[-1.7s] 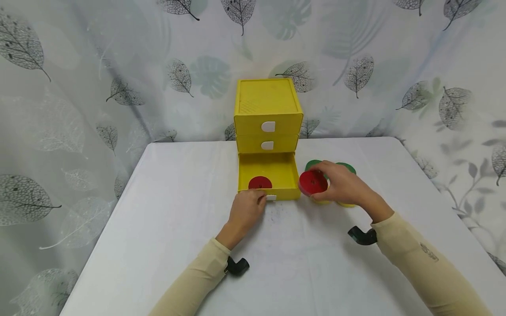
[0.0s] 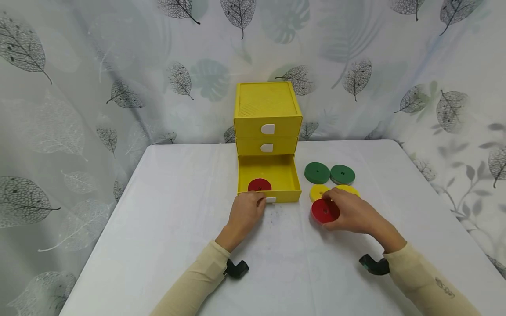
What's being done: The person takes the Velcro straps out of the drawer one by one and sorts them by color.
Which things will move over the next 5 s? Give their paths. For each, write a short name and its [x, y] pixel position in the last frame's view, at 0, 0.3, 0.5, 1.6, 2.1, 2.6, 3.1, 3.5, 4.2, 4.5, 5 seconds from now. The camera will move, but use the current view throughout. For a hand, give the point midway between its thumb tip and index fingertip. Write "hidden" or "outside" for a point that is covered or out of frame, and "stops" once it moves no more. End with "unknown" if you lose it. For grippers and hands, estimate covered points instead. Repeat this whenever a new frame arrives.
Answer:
red Velcro strap roll: [325, 211] [325, 214] [325, 217] [325, 220] [322, 223] stops
right hand: [325, 213] [325, 217] [326, 219] [325, 225] [319, 204] [305, 185] [290, 179] [282, 178] [272, 178] [269, 180] [267, 181]

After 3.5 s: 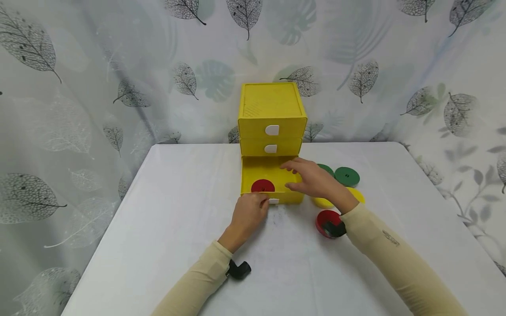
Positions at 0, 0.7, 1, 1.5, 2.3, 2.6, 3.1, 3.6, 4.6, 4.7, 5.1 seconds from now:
red Velcro strap roll: [263, 186] [263, 186] [263, 186] [263, 186] [262, 186] [262, 187] [260, 186] [262, 184] [266, 174] [267, 173] [271, 174]
right hand: [286, 179] [276, 179] [273, 181] [270, 182] [265, 187] [266, 187] [265, 186] [265, 186] [269, 176] [270, 175] [274, 175]

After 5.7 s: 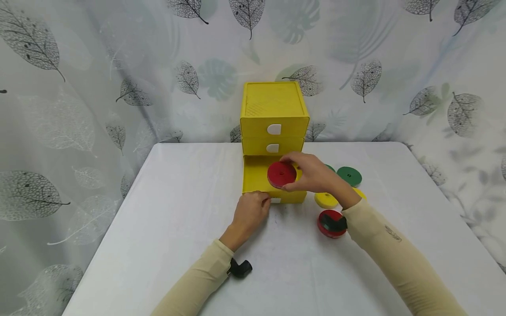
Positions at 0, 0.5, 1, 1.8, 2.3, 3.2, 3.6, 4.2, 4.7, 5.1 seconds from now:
red Velcro strap roll: [281, 175] [292, 176] [302, 177] [322, 184] [332, 192] [349, 204] [357, 209] [365, 216] [364, 222] [364, 224]
right hand: [284, 175] [295, 177] [305, 178] [325, 185] [334, 193] [353, 204] [359, 209] [366, 217] [365, 222] [365, 225]

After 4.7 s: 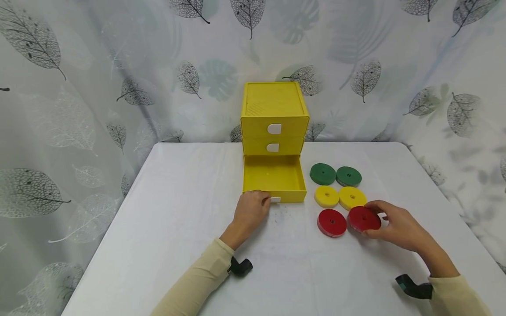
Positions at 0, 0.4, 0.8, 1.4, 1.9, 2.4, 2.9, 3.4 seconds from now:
yellow drawer with white handle: [274, 182] [274, 182] [274, 181] [273, 182] [274, 182] [274, 176] [273, 169] hidden
left hand: [273, 200] [273, 200] [273, 199] [273, 200] [273, 199] [272, 190] [271, 177] unknown
right hand: [365, 221] [365, 224] [363, 225] [356, 205] [331, 190] [314, 181] [304, 181] unknown

